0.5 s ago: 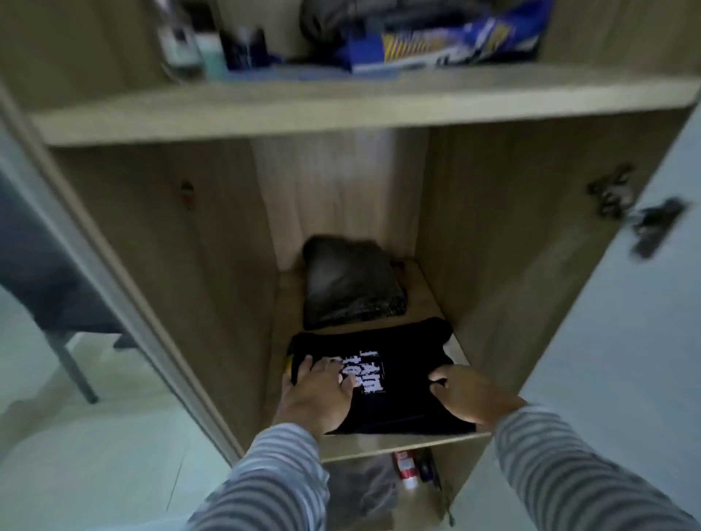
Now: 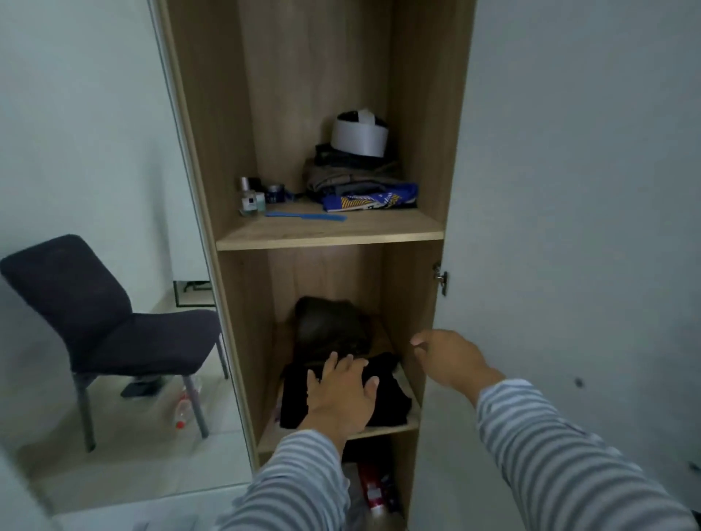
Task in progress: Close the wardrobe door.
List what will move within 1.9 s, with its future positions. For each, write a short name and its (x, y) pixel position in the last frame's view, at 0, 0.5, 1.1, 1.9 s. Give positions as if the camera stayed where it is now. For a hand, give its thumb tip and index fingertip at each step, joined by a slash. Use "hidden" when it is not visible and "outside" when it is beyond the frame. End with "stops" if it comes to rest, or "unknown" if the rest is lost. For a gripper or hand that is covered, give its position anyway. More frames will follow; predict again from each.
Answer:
white wardrobe door: (575, 241) (575, 241) (619, 177) (377, 180)
left hand: (373, 374)/(367, 355) outside/(633, 324) outside (262, 355)/(201, 268)
right hand: (417, 345)/(411, 336) outside outside (308, 310)/(336, 235)

